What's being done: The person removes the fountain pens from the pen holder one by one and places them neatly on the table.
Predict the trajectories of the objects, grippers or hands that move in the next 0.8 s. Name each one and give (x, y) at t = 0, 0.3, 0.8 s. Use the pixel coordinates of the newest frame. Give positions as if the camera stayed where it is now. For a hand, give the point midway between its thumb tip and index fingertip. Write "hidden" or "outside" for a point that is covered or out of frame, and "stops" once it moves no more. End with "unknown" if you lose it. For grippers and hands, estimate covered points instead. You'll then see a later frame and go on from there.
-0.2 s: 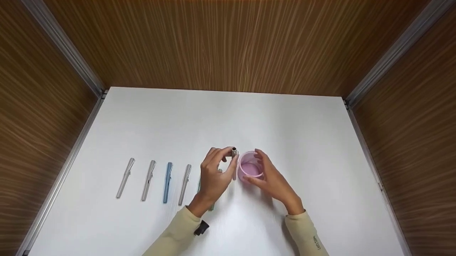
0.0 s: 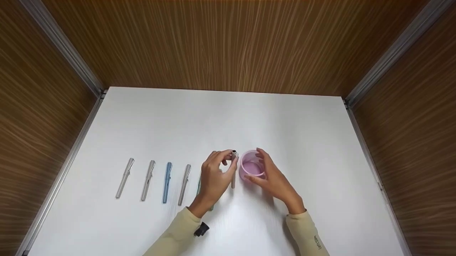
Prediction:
silver-gray fountain pen: (234, 170) (233, 181) (232, 191)
left hand: (240, 154) (240, 162) (240, 169)

